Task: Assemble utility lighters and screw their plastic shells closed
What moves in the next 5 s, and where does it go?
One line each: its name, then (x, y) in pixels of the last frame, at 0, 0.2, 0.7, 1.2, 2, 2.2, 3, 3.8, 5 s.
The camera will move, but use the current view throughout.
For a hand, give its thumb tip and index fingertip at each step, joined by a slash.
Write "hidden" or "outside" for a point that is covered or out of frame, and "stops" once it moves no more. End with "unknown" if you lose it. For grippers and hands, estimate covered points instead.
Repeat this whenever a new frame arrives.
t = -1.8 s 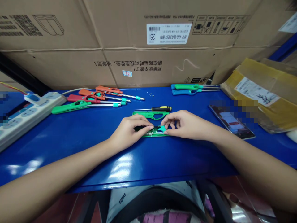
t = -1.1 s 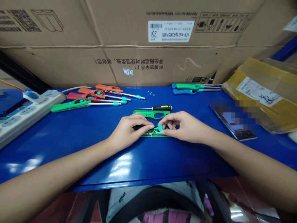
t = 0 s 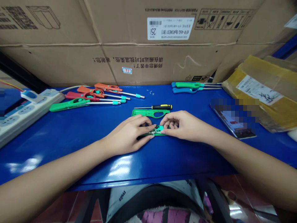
green utility lighter body with metal nozzle: (155, 132) (156, 132) (155, 129) (155, 129) (155, 129) (154, 129) (154, 127) (154, 126) (153, 128)
left hand: (153, 136)/(158, 128) (152, 136)/(158, 129) (149, 134)/(154, 127) (150, 134)/(154, 127) (150, 134)/(155, 127) (150, 135)/(154, 125) (151, 128)/(153, 123) (150, 125)/(151, 122) (151, 124)/(154, 124)
right hand: (162, 132)/(161, 128) (161, 132)/(161, 127) (168, 129)/(167, 128) (170, 130)/(167, 131) (164, 128)/(165, 132) (164, 128)/(164, 132) (163, 130)/(165, 127) (164, 127)/(165, 128) (159, 129)/(160, 131)

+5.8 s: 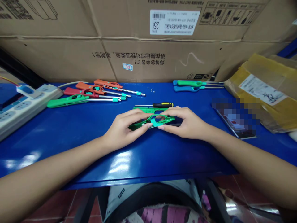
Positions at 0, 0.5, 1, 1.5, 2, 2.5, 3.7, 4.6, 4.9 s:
left hand: (150, 126)/(155, 117) (150, 125)/(154, 116) (151, 126)/(154, 118) (150, 128)/(155, 119) (152, 129)/(156, 121) (154, 130)/(158, 123) (148, 132)/(159, 123) (146, 127)/(157, 120) (146, 127)/(157, 121)
right hand: (160, 127)/(155, 121) (159, 127)/(159, 124) (159, 128)/(160, 126) (159, 129)/(162, 127) (158, 130)/(163, 130) (159, 130)/(155, 126) (171, 131)/(171, 125) (167, 125)/(166, 125) (167, 123)/(165, 125)

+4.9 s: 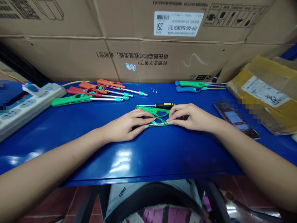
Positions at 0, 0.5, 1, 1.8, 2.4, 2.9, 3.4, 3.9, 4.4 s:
left hand: (148, 127)/(159, 121) (149, 128)/(160, 122) (150, 130)/(163, 125) (148, 133)/(159, 133) (148, 135)/(160, 132) (150, 136)/(159, 133) (151, 133)/(159, 126) (145, 126)/(155, 122) (144, 125)/(156, 122)
right hand: (169, 124)/(167, 125) (171, 123)/(168, 126) (169, 125)/(172, 126) (168, 128)/(167, 130) (164, 128)/(165, 131) (165, 126)/(165, 130) (171, 126)/(169, 127) stops

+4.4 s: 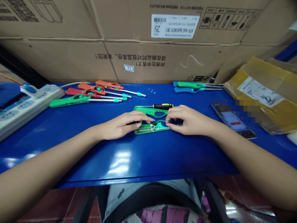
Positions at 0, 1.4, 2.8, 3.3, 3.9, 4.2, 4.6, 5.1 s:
green plastic lighter shell half: (152, 111) (152, 111) (152, 111) (151, 112) (150, 112) (153, 118) (155, 123) (155, 125)
left hand: (142, 126)/(154, 123) (138, 128)/(155, 131) (136, 132)/(156, 127) (141, 114)/(141, 109) (138, 114)/(141, 113) (139, 118)/(143, 117) (146, 130)/(149, 119) (145, 132)/(150, 123)
right hand: (169, 124)/(169, 127) (168, 125)/(168, 127) (172, 126)/(169, 125) (171, 113)/(171, 107) (167, 113)/(171, 118) (165, 123)/(162, 117) (166, 127)/(163, 118) (167, 129)/(164, 121)

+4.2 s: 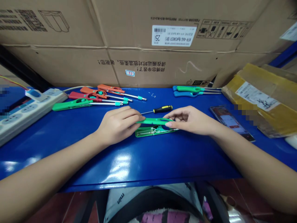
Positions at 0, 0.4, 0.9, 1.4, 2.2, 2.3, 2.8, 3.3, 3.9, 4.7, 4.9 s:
green utility lighter body with metal nozzle: (156, 131) (156, 131) (157, 130) (157, 130) (155, 131) (155, 131) (155, 131) (156, 124) (156, 127) (156, 127) (155, 125)
green plastic lighter shell half: (154, 121) (156, 126) (155, 128) (156, 128) (153, 129) (153, 129) (153, 129) (154, 123) (155, 125) (154, 126) (153, 123)
left hand: (140, 122)/(144, 121) (147, 133)/(149, 122) (146, 135)/(150, 127) (146, 135)/(150, 127) (147, 135)/(152, 128) (149, 135)/(153, 129) (151, 135)/(152, 132) (147, 128)/(149, 125) (152, 121)/(155, 122) (149, 132)/(154, 127) (147, 130)/(151, 124)
right hand: (165, 126)/(162, 121) (166, 131)/(163, 122) (167, 133)/(165, 125) (167, 133)/(165, 126) (159, 132)/(157, 126) (158, 133)/(155, 127) (158, 132)/(156, 129) (165, 124)/(168, 122) (161, 130)/(155, 123) (163, 131)/(158, 127) (166, 126)/(161, 125)

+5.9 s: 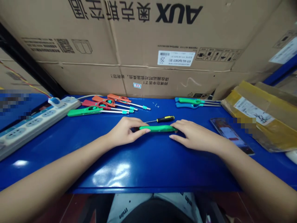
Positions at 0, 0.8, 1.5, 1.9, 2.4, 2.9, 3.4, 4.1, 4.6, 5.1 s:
green utility lighter body with metal nozzle: (159, 129) (163, 137) (165, 137) (165, 138) (166, 138) (167, 141) stops
green plastic lighter shell half: (158, 128) (162, 135) (164, 136) (164, 137) (165, 137) (166, 140) stops
black and yellow screwdriver: (160, 120) (161, 122) (174, 118) (171, 118) (176, 115) (177, 120) (175, 120) (175, 122) (175, 123) (166, 121)
tiny silver screw: hidden hidden hidden hidden (155, 121) (155, 132) (153, 132) (153, 134) (153, 133) (149, 132)
left hand: (149, 131)/(151, 129) (154, 141)/(156, 133) (153, 142)/(155, 135) (154, 143)/(156, 136) (154, 144)/(156, 135) (156, 138)/(157, 132) (154, 135)/(155, 135) (154, 136)/(155, 137) (153, 135)/(153, 137) (150, 134)/(149, 136)
right hand: (171, 135)/(170, 129) (168, 125)/(167, 122) (174, 123)/(174, 119) (172, 123)/(171, 119) (181, 109)/(180, 111) (184, 105)/(183, 115) (182, 107)/(180, 116) (181, 110)/(180, 117) (180, 113)/(180, 119) (166, 112)/(174, 122)

